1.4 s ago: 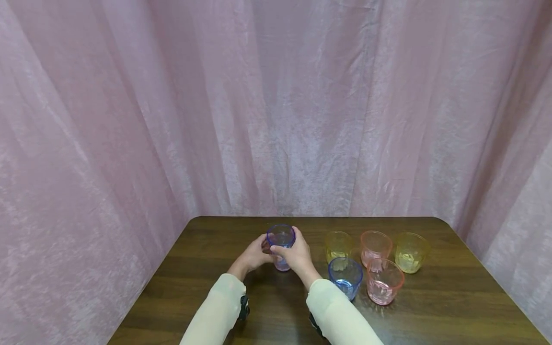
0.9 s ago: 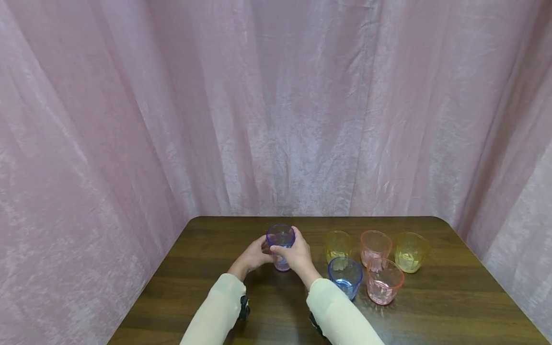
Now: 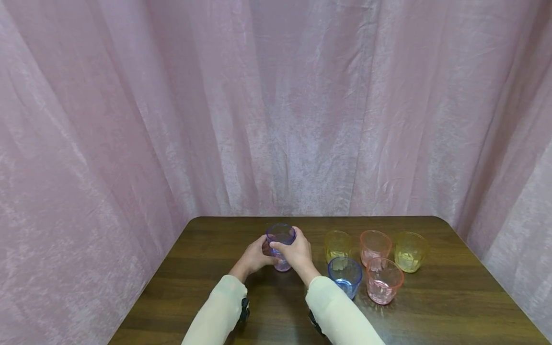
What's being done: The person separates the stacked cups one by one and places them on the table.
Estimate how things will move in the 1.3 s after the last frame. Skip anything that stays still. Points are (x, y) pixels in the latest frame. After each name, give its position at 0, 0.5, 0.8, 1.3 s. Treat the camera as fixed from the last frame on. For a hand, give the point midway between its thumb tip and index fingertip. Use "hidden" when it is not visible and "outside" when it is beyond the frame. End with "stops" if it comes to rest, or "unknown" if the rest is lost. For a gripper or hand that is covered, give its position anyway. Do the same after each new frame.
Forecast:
translucent blue cup: (281, 241) (280, 236) (280, 232) (285, 215)
right hand: (279, 234) (279, 228) (279, 223) (286, 206)

